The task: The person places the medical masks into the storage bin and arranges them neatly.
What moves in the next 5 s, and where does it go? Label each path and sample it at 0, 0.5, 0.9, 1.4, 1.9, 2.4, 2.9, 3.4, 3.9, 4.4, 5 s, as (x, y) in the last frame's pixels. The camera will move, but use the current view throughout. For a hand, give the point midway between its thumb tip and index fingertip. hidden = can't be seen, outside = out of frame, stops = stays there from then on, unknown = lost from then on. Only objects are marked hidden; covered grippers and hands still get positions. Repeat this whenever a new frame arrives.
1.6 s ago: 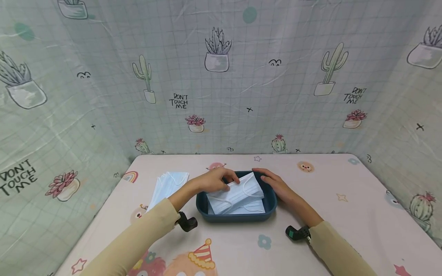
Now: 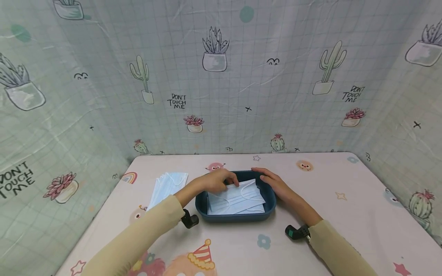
left hand: (230, 188) (232, 191) (232, 191) (232, 184) (231, 181) (215, 180) (195, 182) (190, 184) (187, 185) (185, 185) (165, 180)

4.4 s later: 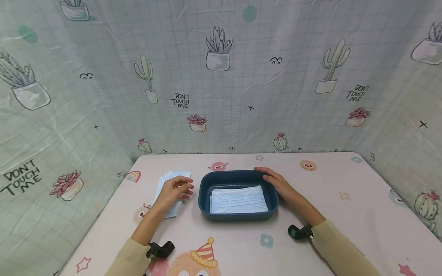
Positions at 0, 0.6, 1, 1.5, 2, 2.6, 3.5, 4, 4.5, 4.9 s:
light blue medical mask: (164, 182) (164, 182) (164, 182) (164, 182) (164, 182) (164, 182) (158, 192) (151, 195) (155, 190) (160, 182)
left hand: (189, 184) (169, 179) (160, 181) (159, 187) (161, 189) (162, 193) (156, 192) (157, 189) (165, 187) (166, 184)

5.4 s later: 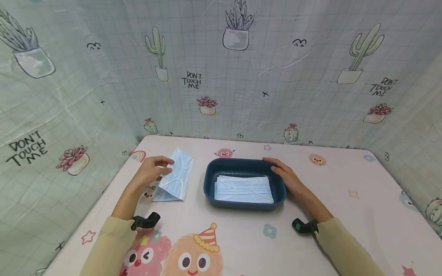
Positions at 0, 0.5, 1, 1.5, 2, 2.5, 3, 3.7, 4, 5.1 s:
light blue medical mask: (176, 173) (176, 171) (179, 172) (180, 173) (186, 175) (187, 175) (192, 172) (207, 157) (224, 158) (243, 166)
left hand: (171, 166) (171, 164) (174, 164) (176, 165) (184, 170) (186, 171) (189, 167) (203, 151) (221, 151) (242, 155)

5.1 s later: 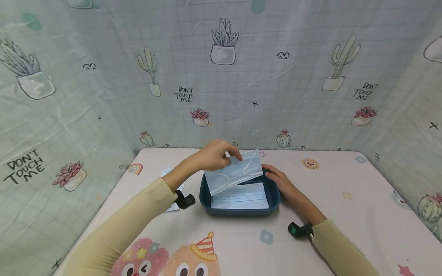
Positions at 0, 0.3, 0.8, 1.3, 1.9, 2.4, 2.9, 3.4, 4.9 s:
light blue medical mask: (233, 172) (238, 180) (240, 193) stops
left hand: (234, 161) (237, 168) (241, 184) (241, 186) (243, 184) (240, 169) (231, 162) (215, 167) (182, 184)

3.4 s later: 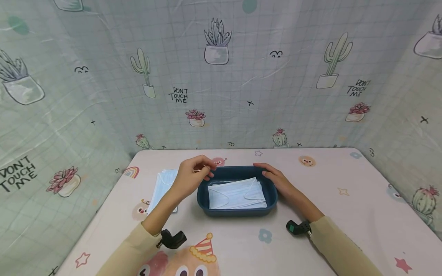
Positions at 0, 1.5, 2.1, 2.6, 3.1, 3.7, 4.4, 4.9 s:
left hand: (211, 167) (179, 185) (180, 194) (176, 204) (177, 208) stops

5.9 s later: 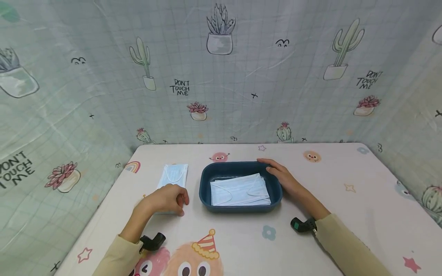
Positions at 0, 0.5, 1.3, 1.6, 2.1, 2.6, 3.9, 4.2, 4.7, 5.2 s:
light blue medical mask: (173, 179) (173, 179) (173, 179) (173, 179) (164, 190) (159, 189) (165, 192) (171, 195) stops
left hand: (182, 211) (178, 197) (161, 186) (161, 186) (159, 184) (159, 180) (171, 177) (177, 179) (180, 181) (182, 181)

